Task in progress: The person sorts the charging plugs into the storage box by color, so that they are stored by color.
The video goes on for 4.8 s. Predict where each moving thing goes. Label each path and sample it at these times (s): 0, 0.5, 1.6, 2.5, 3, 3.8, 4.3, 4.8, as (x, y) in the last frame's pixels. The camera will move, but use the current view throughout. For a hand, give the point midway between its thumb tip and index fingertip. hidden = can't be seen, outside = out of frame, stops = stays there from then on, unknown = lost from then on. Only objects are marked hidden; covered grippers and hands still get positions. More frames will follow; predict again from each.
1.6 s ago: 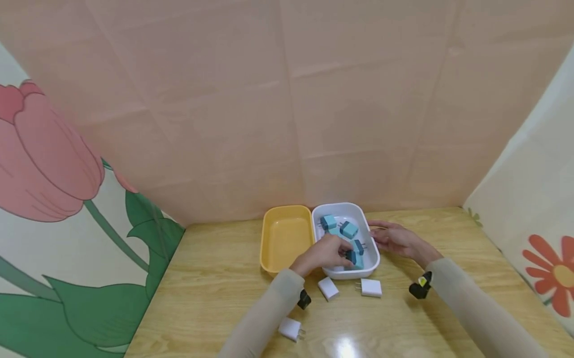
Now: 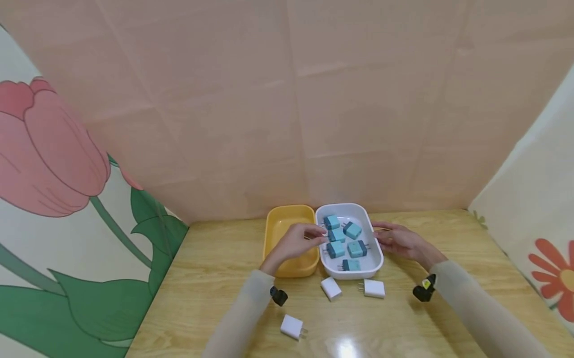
left hand: (337, 237) (315, 227) (276, 225) (270, 223) (274, 225) (276, 230) stops
right hand: (383, 229) (382, 229) (393, 245) (396, 265) (397, 279) (391, 290) stops

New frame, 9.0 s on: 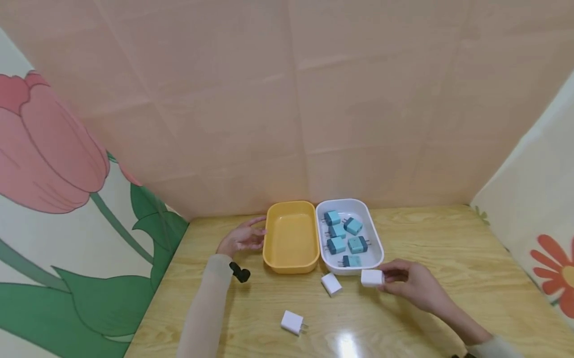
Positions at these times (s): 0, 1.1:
white charging plug: (371, 278) (338, 253)
right hand: (388, 279) (354, 253)

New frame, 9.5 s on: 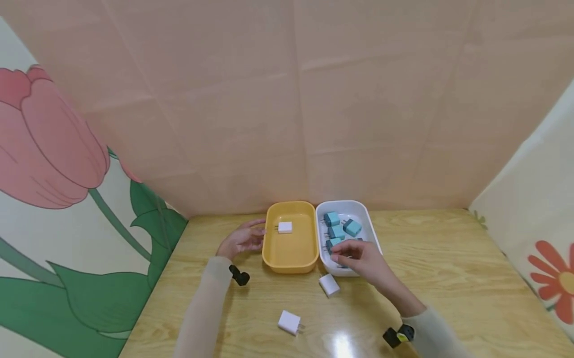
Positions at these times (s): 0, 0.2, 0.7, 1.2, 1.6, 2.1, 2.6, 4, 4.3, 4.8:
right hand: (342, 256) (343, 261) (343, 273) (342, 285) (345, 292) (345, 292) (343, 292) (344, 297) stops

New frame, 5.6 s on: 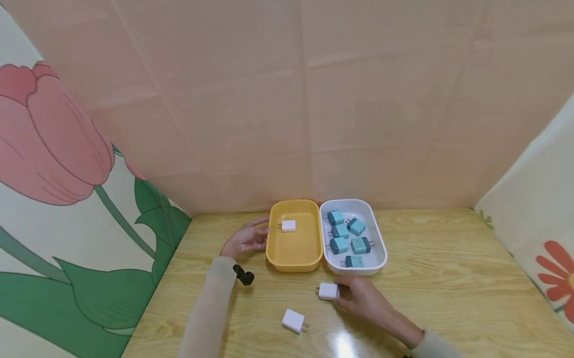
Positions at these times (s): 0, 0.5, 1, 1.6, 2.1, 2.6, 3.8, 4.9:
white charging plug: (328, 291) (327, 292) (327, 293) (323, 290) (321, 284) (321, 273) (317, 246) (310, 231)
right hand: (345, 297) (345, 295) (344, 297) (341, 292) (341, 285) (340, 275) (335, 247) (328, 232)

